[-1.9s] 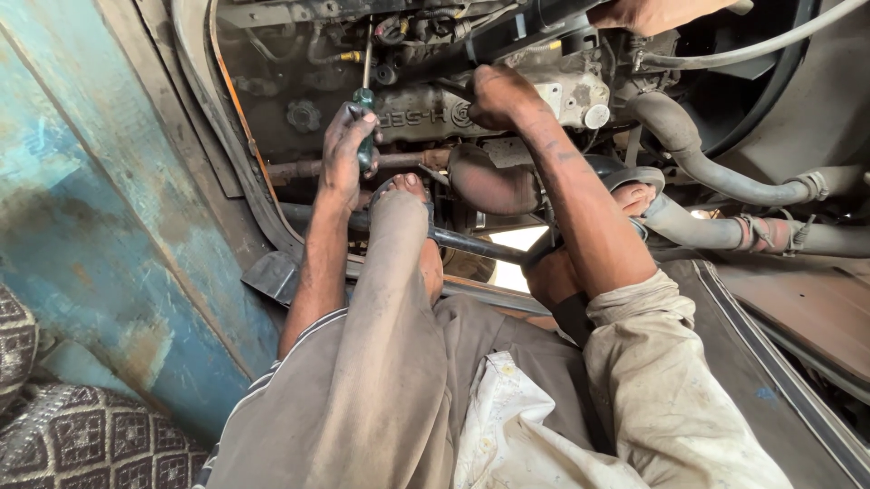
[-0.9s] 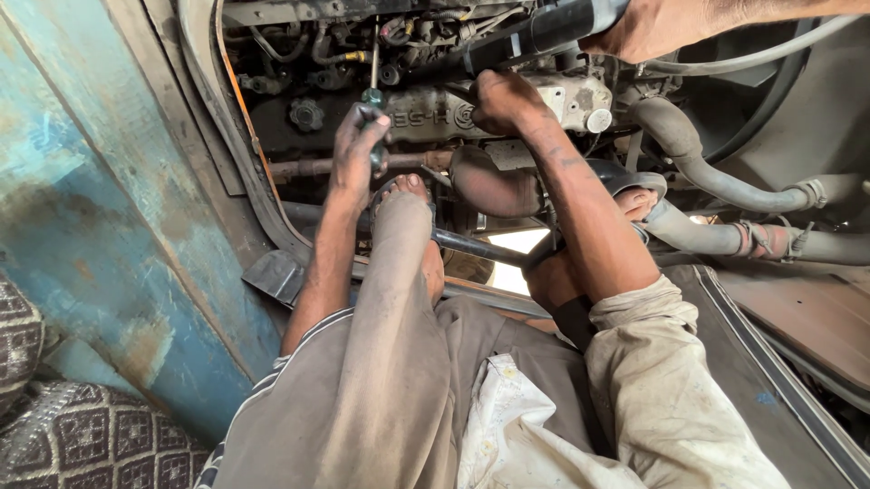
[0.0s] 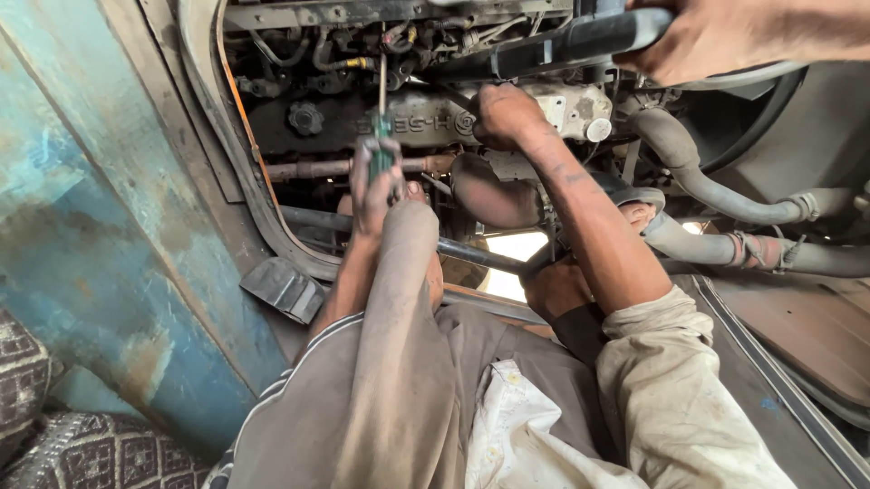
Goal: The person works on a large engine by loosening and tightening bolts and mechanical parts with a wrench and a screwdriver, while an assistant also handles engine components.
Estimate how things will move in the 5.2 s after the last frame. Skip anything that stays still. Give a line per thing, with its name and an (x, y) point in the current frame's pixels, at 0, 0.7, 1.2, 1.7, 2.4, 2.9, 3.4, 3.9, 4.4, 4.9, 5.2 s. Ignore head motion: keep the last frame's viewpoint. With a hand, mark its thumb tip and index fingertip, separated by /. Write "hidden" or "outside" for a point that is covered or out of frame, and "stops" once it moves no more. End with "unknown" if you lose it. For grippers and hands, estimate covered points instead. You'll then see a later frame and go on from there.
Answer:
green-handled screwdriver: (382, 122) (333, 224) (331, 228) (323, 244) (337, 227) (344, 184) (366, 102) (387, 135) hidden hidden hidden
metal socket wrench: (459, 99) (461, 97) (458, 100) (456, 96) (451, 104) (450, 101) (452, 100) (455, 106) (455, 114) (442, 102) (452, 104)
left hand: (394, 166)/(391, 147) (342, 269)/(352, 242) (372, 249)/(375, 225) (367, 286)/(375, 258) (329, 275)/(351, 250) (327, 178)/(359, 161) (392, 98)/(373, 58) (395, 129)/(397, 113) (388, 138)/(379, 103) (380, 91)/(366, 58) (379, 78)/(361, 47)
right hand: (480, 119)/(490, 106) (485, 108)/(494, 108) (489, 118)/(489, 122) (483, 121)/(487, 115) (480, 136)/(484, 127) (479, 132)/(480, 129) (478, 132)/(479, 130) (484, 136)/(484, 135) (484, 144)/(484, 141) (460, 131)/(469, 126) (472, 131)/(480, 125)

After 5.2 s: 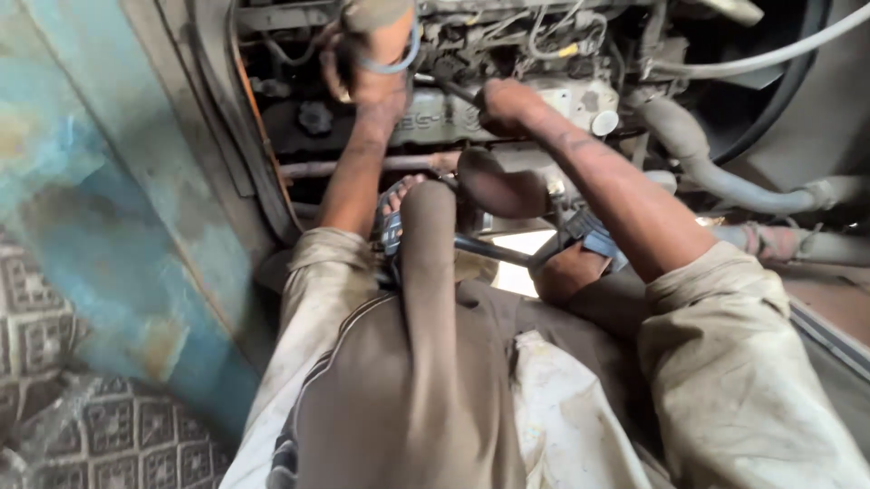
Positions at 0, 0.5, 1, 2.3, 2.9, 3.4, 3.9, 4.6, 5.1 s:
metal socket wrench: (459, 91) (448, 96) (445, 78) (450, 78) (439, 64) (443, 74) (442, 74) (442, 73) (443, 62)
left hand: (387, 71)/(369, 42) (394, 88)/(381, 64) (386, 53)/(368, 33) (411, 57)/(395, 60) (407, 47)/(395, 50) (406, 56)/(388, 32) (414, 61)/(408, 63) (413, 61)/(401, 67) (410, 58)/(400, 64)
right hand: (481, 116)/(489, 109) (473, 120)/(475, 112) (476, 116)/(474, 108) (463, 111)/(465, 110) (456, 87)/(462, 80) (456, 101)/(460, 92) (456, 99)/(458, 92) (464, 104)/(466, 91) (465, 88)/(467, 83)

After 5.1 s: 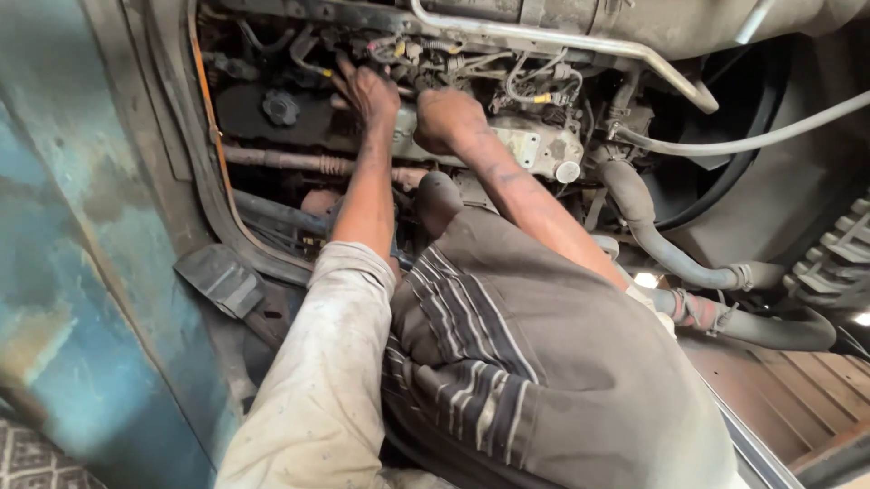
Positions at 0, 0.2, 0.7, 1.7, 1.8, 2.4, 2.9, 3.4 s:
left hand: (388, 76)/(377, 80) (384, 77)/(371, 71) (385, 88)/(382, 85) (382, 101)/(378, 87) (383, 101)/(378, 87) (391, 96)/(376, 85) stops

